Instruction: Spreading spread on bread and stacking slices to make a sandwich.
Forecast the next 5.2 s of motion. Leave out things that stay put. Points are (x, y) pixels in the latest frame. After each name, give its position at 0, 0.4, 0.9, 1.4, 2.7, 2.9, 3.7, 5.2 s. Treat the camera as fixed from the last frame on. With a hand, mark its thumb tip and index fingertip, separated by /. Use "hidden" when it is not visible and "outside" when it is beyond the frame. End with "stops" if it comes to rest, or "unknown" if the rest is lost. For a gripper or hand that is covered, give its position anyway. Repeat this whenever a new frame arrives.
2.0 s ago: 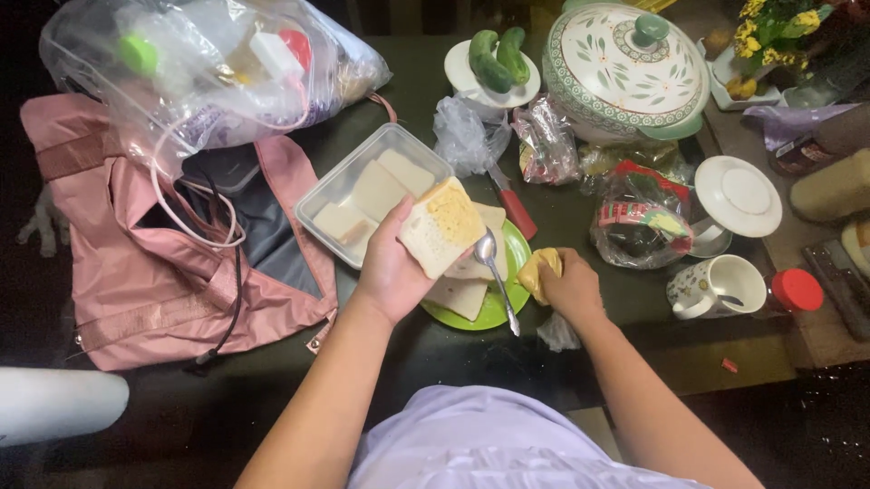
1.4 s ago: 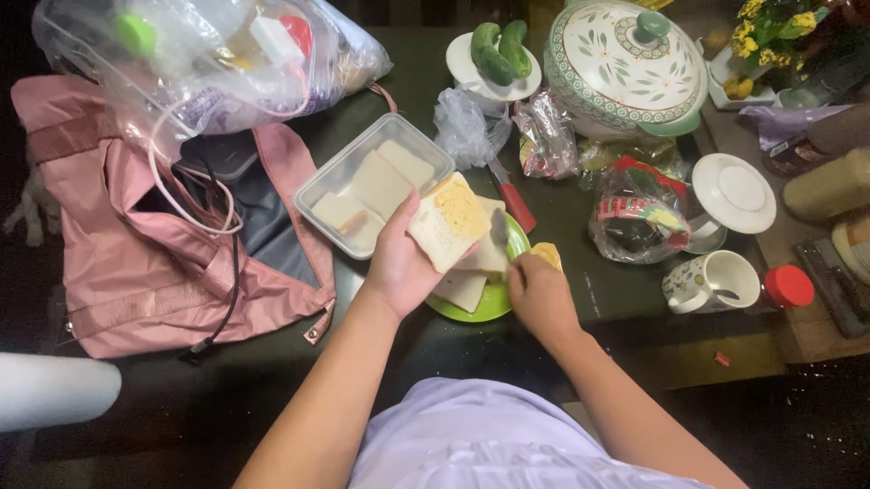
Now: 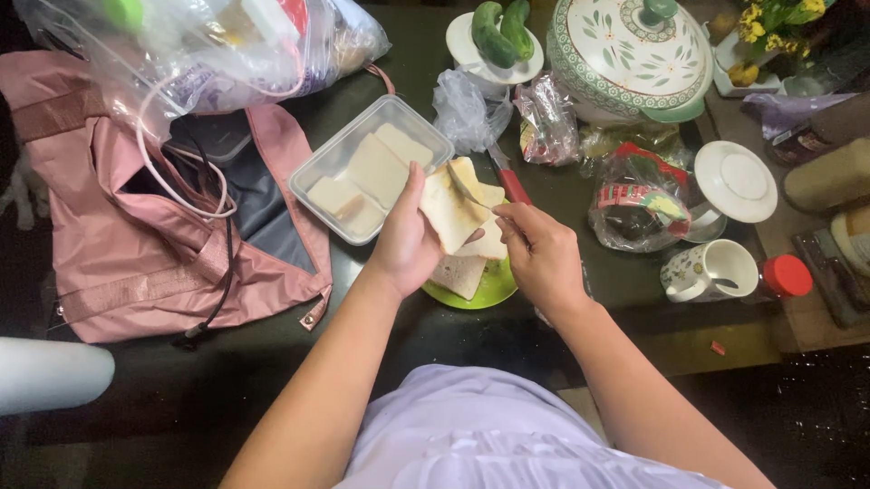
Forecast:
bread slice with yellow spread: (453, 205) (451, 208) (446, 192) (441, 193) (429, 184) (434, 182) (437, 193) (451, 192)
metal spoon: (488, 209) (486, 215) (513, 196) (504, 210) (490, 219) (514, 207) (498, 216) (502, 195)
left hand: (407, 165)/(460, 164) (405, 160)/(465, 169) (399, 157)/(450, 158) (398, 157)/(450, 154) (386, 160)/(433, 149) (383, 161)/(424, 148) (392, 183)/(429, 166) (421, 175)/(455, 164)
right hand: (501, 223)/(499, 210) (499, 226)/(493, 219) (525, 210)/(522, 198) (527, 224)/(514, 206) (498, 232)/(493, 225) (516, 221)/(511, 216) (499, 232)/(489, 226) (503, 208)/(502, 201)

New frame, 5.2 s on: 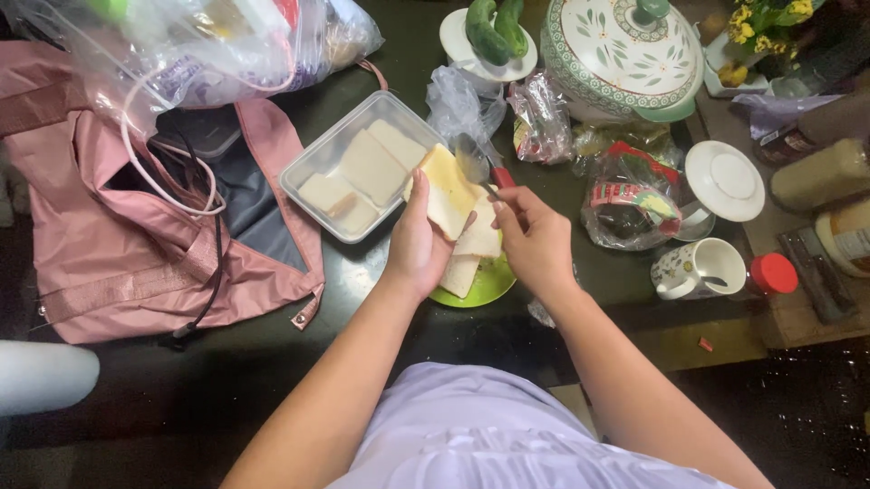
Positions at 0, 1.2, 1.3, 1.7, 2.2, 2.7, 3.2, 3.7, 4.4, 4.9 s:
bread slice with yellow spread: (443, 192) (456, 200) (456, 202) (442, 202) (449, 203) (437, 205) (436, 211) (436, 213) (423, 210) (428, 217)
metal spoon: (495, 194) (516, 186) (515, 193) (511, 193) (521, 191) (546, 252) (529, 259) (520, 249) (540, 248) (537, 242)
small plastic bag of yellow spread: (540, 310) (540, 310) (540, 310) (540, 310) (540, 310) (535, 264) (534, 255) (530, 269) (539, 267) (539, 267)
left hand: (413, 175)/(448, 164) (406, 175)/(456, 168) (404, 171)/(456, 169) (390, 170)/(447, 168) (395, 166)/(452, 174) (387, 170)/(436, 172) (393, 177)/(438, 177) (396, 181)/(437, 181) (378, 180)/(422, 178) (387, 185)/(429, 185)
right hand: (496, 207)/(494, 200) (523, 198)/(519, 185) (518, 202)/(511, 184) (533, 208)/(517, 188) (523, 196)/(506, 197) (556, 265)/(555, 255) (544, 280)/(531, 264) (523, 263)/(532, 263) (558, 249)/(542, 251) (548, 250)/(540, 241)

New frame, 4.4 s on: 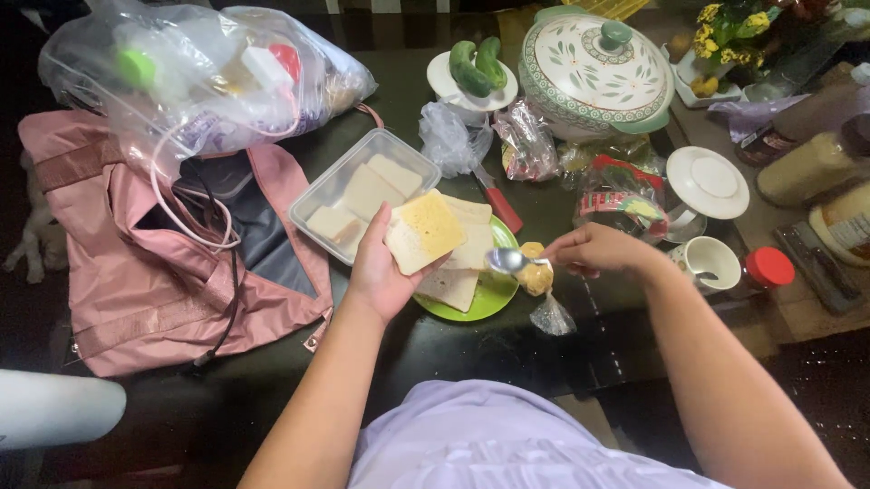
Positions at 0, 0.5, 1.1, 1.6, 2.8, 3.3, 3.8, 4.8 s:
bread slice with yellow spread: (424, 231) (429, 237) (427, 237) (435, 240) (450, 216) (445, 216) (446, 216) (453, 227)
metal spoon: (538, 261) (534, 254) (518, 274) (501, 289) hidden hidden hidden (508, 296)
left hand: (382, 206)/(422, 202) (390, 210)/(429, 208) (388, 212)/(427, 210) (389, 210)/(438, 210) (422, 208)/(439, 185) (432, 209)/(435, 187) (432, 210)/(436, 190) (455, 238)/(444, 212)
right hand: (555, 261)/(540, 264) (544, 261)/(536, 253) (531, 291)/(526, 275) (510, 302)/(515, 279) (481, 216)/(469, 190) (458, 233)/(458, 194) (451, 238)/(453, 197) (467, 228)/(463, 214)

